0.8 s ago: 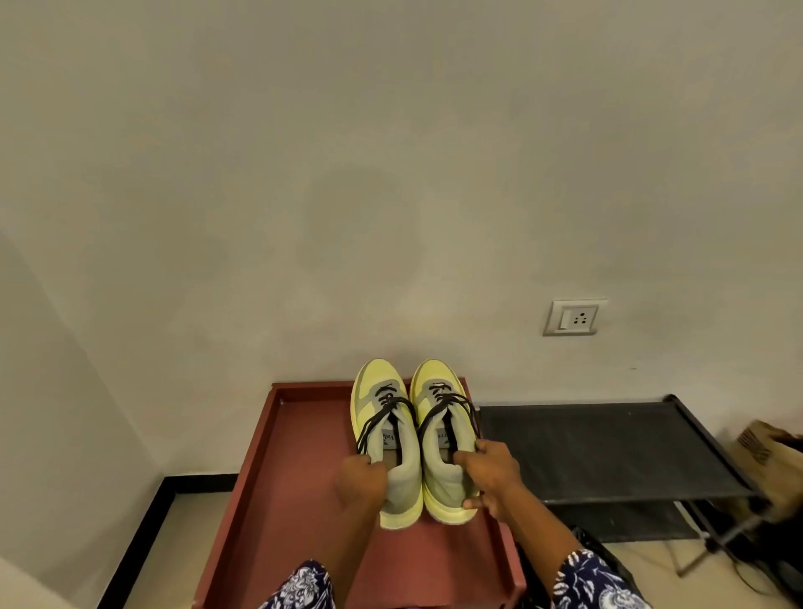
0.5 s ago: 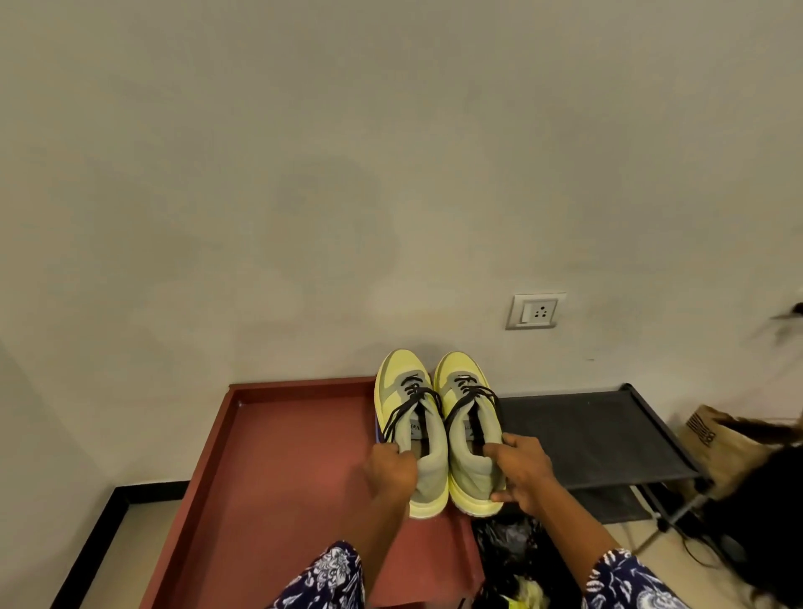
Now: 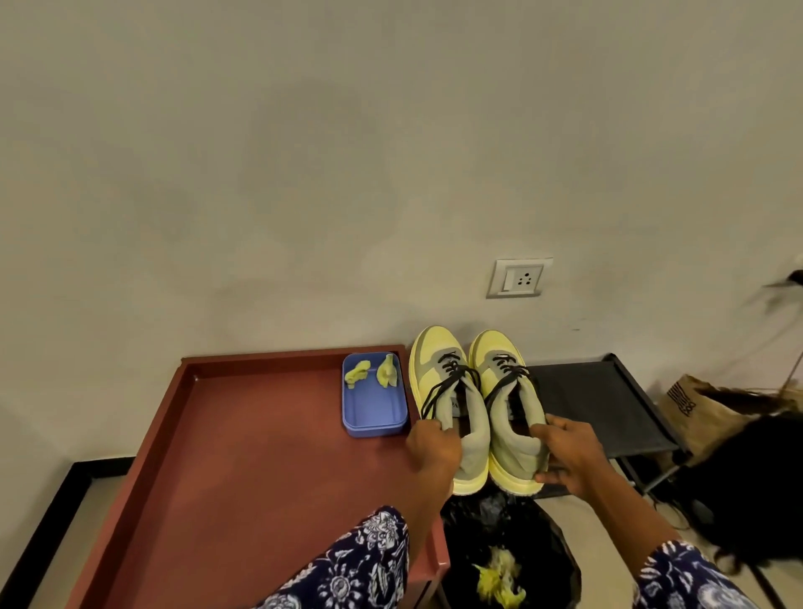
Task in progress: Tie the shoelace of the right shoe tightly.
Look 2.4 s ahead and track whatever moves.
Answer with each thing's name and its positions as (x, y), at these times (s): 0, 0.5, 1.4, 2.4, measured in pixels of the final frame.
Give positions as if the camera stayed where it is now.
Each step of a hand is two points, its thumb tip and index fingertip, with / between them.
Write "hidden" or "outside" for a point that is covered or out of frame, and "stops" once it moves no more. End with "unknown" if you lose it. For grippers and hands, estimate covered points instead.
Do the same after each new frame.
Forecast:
left hand: (446, 431)/(448, 448) (461, 449)/(460, 450) (456, 454)/(454, 454) (435, 433)/(442, 433)
right hand: (529, 432)/(534, 419) (535, 447)/(543, 433) (523, 448)/(530, 434) (510, 414)/(518, 415)

